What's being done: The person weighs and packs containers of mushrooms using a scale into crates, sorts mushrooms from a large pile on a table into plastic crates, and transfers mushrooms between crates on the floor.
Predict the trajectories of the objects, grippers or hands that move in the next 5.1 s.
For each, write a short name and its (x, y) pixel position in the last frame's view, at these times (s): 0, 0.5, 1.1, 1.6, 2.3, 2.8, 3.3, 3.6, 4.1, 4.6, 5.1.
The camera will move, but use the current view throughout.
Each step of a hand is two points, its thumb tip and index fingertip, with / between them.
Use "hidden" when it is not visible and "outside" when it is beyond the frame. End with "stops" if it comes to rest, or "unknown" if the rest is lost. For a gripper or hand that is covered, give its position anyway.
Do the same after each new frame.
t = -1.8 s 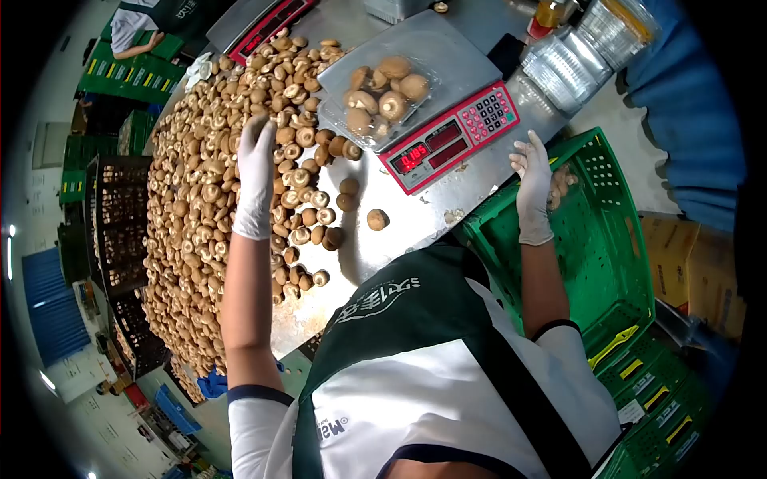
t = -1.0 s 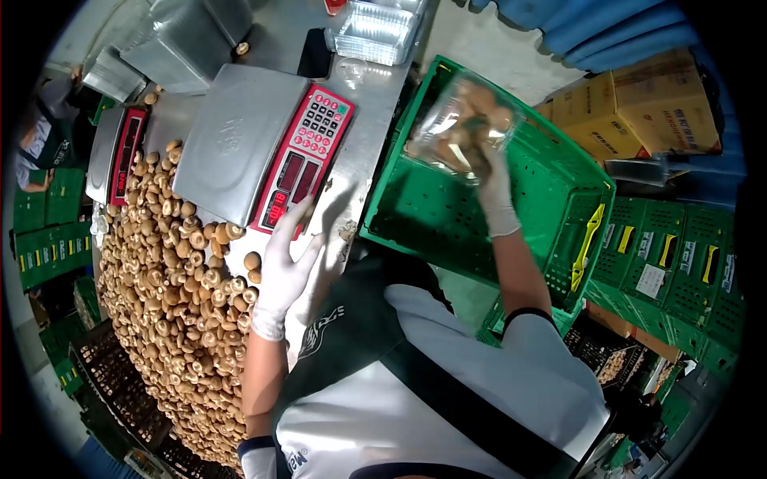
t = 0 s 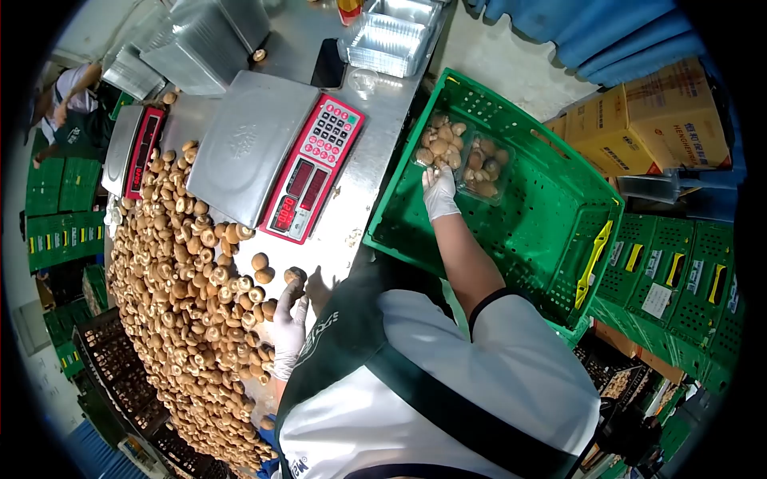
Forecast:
clear clamshell box of mushrooms: (441, 143) (471, 121) (220, 143) (222, 151) (216, 177) (220, 176) (239, 171) (232, 176) (231, 177) (238, 170) (238, 170)
broken shiitake mushroom: hidden hidden hidden hidden hidden hidden (241, 198) (242, 195) (237, 205) (230, 256) (242, 259)
left hand: (303, 299)/(296, 282) (307, 300)/(300, 281) (280, 303)/(269, 284) (282, 306)/(271, 289) (269, 293)/(255, 277) (234, 218)/(199, 211) (243, 217)/(231, 211) (237, 224)/(215, 214) (223, 249)/(209, 234) (216, 279)/(210, 268) (227, 282)/(229, 272)
right hand: (444, 160)/(439, 166) (512, 150)/(512, 156) (269, 130)/(267, 128) (263, 132)/(265, 136) (269, 241)/(264, 246) (260, 165)/(251, 127) (274, 154)/(269, 150) (230, 193)/(221, 172) (233, 226)/(217, 206) (227, 272)/(209, 263) (235, 282)/(219, 271)

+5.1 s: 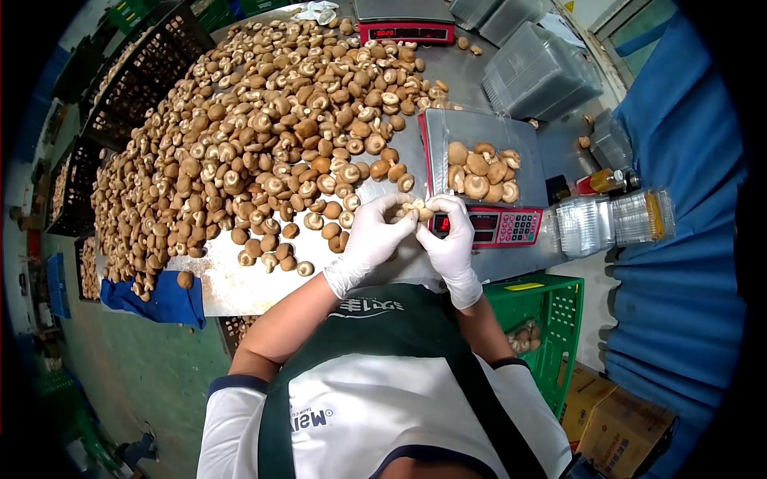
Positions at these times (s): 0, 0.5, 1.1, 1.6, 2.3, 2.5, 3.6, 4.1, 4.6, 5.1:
broken shiitake mushroom: (417, 210) (418, 215) (375, 220) (223, 348) hidden hidden hidden hidden hidden hidden
large brown shiitake mushroom: hidden hidden hidden hidden hidden hidden (321, 162) (339, 179) (489, 156) (471, 183)
left hand: (411, 212)/(414, 207) (404, 207)/(413, 203) (356, 219)/(364, 220) (205, 357)/(213, 350) (194, 280)/(191, 273) (234, 240)/(234, 230) (278, 231)/(280, 222) (279, 237)/(281, 228) (285, 245)/(288, 236) (310, 227)/(315, 218)
right hand: (418, 222)/(431, 207) (412, 226)/(435, 215) (370, 237)/(375, 218) (331, 234)/(322, 218) (372, 262)/(370, 251) (368, 236)/(367, 228) (317, 166)/(316, 153) (341, 178)/(338, 170) (493, 171)/(497, 153) (537, 216)/(537, 203)

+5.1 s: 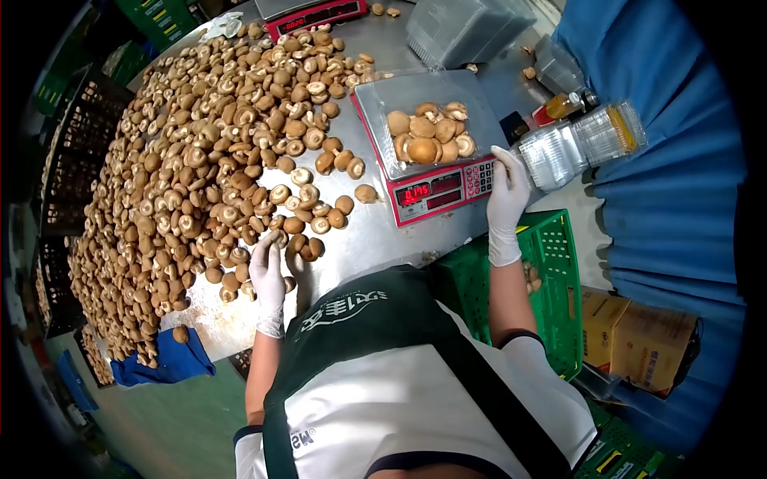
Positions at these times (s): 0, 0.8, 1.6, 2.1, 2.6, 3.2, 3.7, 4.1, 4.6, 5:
clear clamshell box of mushrooms: (430, 134) (431, 133) (423, 146) (476, 196) (514, 255) (523, 278) hidden hidden hidden hidden
left hand: (274, 246)/(276, 234) (353, 46)/(369, 55) (383, 174)/(374, 162) (434, 240)/(438, 230) (370, 235)/(376, 227) (334, 251)/(338, 244) (319, 264)/(317, 253) (303, 268)/(301, 259) (296, 279)/(294, 269) (296, 280)/(294, 272)
right hand: (499, 164)/(496, 151) (506, 148)/(494, 138) (469, 161)/(468, 150) (499, 221)/(499, 205) (530, 269)/(543, 270) (554, 270)/(562, 279) outside (475, 2)/(479, 6) stops

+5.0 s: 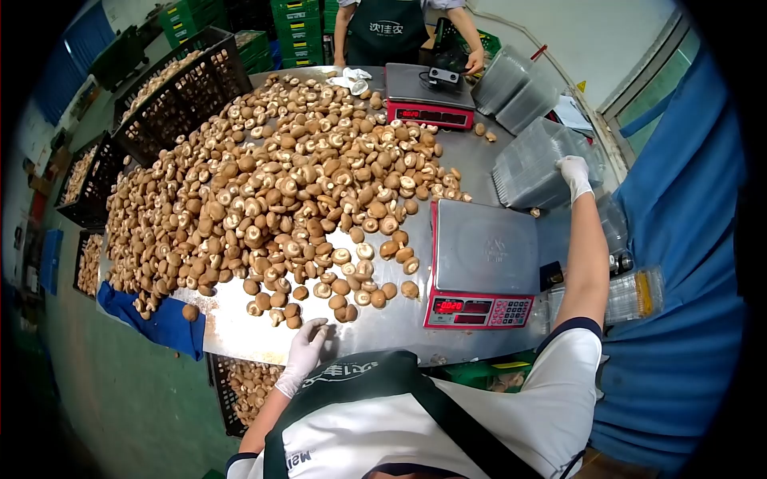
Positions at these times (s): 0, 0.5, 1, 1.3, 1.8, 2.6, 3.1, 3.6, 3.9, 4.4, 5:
open clear plastic clamshell box: hidden hidden hidden (561, 143) (582, 128) (481, 253) (484, 255) (473, 275) (489, 249) (479, 253) (479, 253)
open clear plastic clamshell box: hidden hidden hidden hidden hidden hidden (509, 264) (522, 227) (614, 145) (565, 151) hidden
left hand: (326, 330)/(326, 324) (328, 330)/(328, 323) (327, 332)/(328, 324) (329, 332)/(330, 324) (315, 331)/(315, 327) (345, 314)/(345, 301) (452, 297)/(456, 286) (448, 302)/(449, 298) (456, 293)/(457, 286) (417, 309)/(427, 290) (316, 327)/(316, 315)
right hand: (556, 161)/(559, 162) (558, 156)/(562, 160) (564, 154)/(564, 154) (562, 153)/(562, 154) (597, 134)/(601, 135) (476, 295)/(482, 276) (526, 292)/(528, 284) (556, 219)/(555, 210) (602, 156)/(609, 159) (576, 158)/(580, 176) (359, 180)/(366, 173)

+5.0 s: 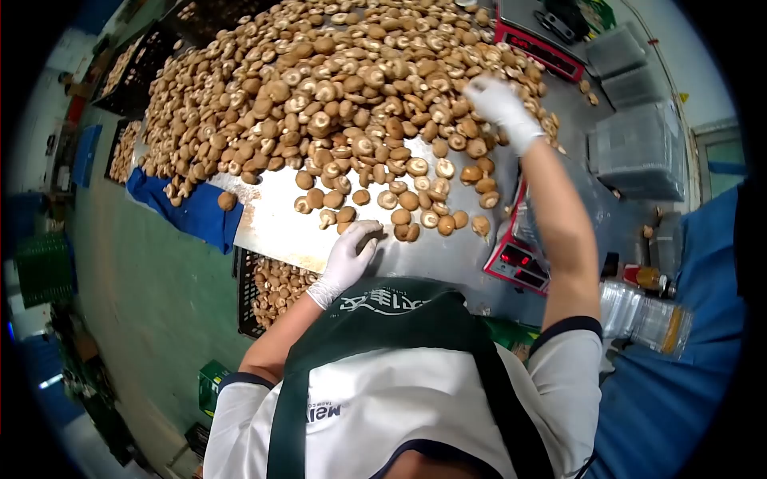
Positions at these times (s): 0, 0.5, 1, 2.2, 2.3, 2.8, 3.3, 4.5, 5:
handful of shiitake mushrooms: hidden (351, 222) (337, 217) (339, 231) (335, 234) (333, 248) (336, 261) (310, 249) (295, 243)
left hand: (374, 243)/(378, 229) (345, 216)/(357, 211) (319, 208)/(337, 200) (335, 234)/(344, 215) (325, 229)/(339, 219) (320, 221)/(338, 211) (340, 254)/(352, 241) (298, 237)/(312, 225) (284, 237)/(294, 220)
right hand: (464, 89)/(471, 85) (399, 142)/(404, 138) (360, 153)/(359, 131) (367, 145)/(368, 128) (367, 148)/(371, 136) (348, 132)/(355, 127) (333, 158)/(331, 148) (310, 204)/(314, 200) (305, 186)/(303, 172)

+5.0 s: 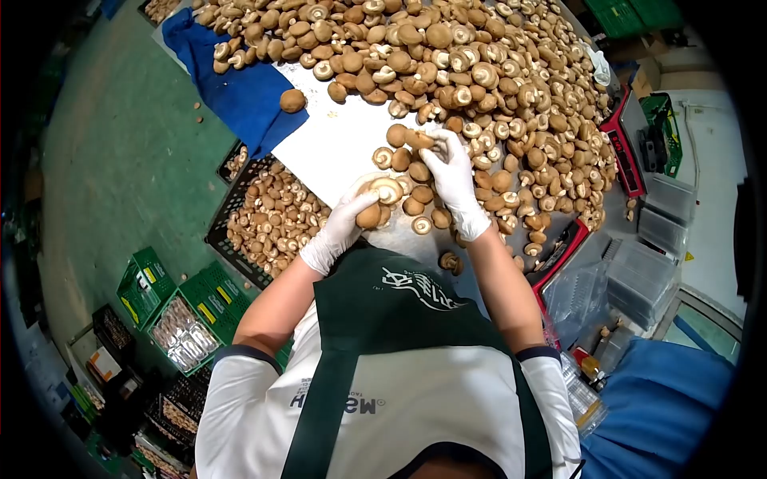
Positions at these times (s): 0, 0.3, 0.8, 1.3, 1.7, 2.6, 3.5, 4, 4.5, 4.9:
handful of shiitake mushrooms: (378, 202) (355, 210) (261, 243) (349, 221) (577, 308) (570, 302) stops
brown shiitake mushroom: (419, 139) (368, 156) (183, 172) hidden hidden hidden hidden hidden hidden hidden
small bunch of shiitake mushrooms: hidden hidden hidden hidden hidden hidden (442, 233) (454, 228) (386, 223) (213, 170)
left hand: (374, 191)/(385, 175) (344, 203)/(354, 185) (240, 243)/(244, 228) (350, 227)/(354, 203) (580, 327)/(598, 304) (418, 237)/(423, 222) (441, 223)/(451, 221) (439, 206)/(453, 220) (386, 207)/(397, 212) (198, 167)/(213, 168)
right hand: (422, 151)/(425, 135) (376, 165)/(377, 140) (203, 158)/(196, 140) (349, 248)/(360, 208) (566, 322)/(588, 302) (523, 226)/(527, 208) (505, 188)/(511, 173) (478, 227)/(471, 211) (451, 237)/(440, 224) (461, 257)/(454, 248)

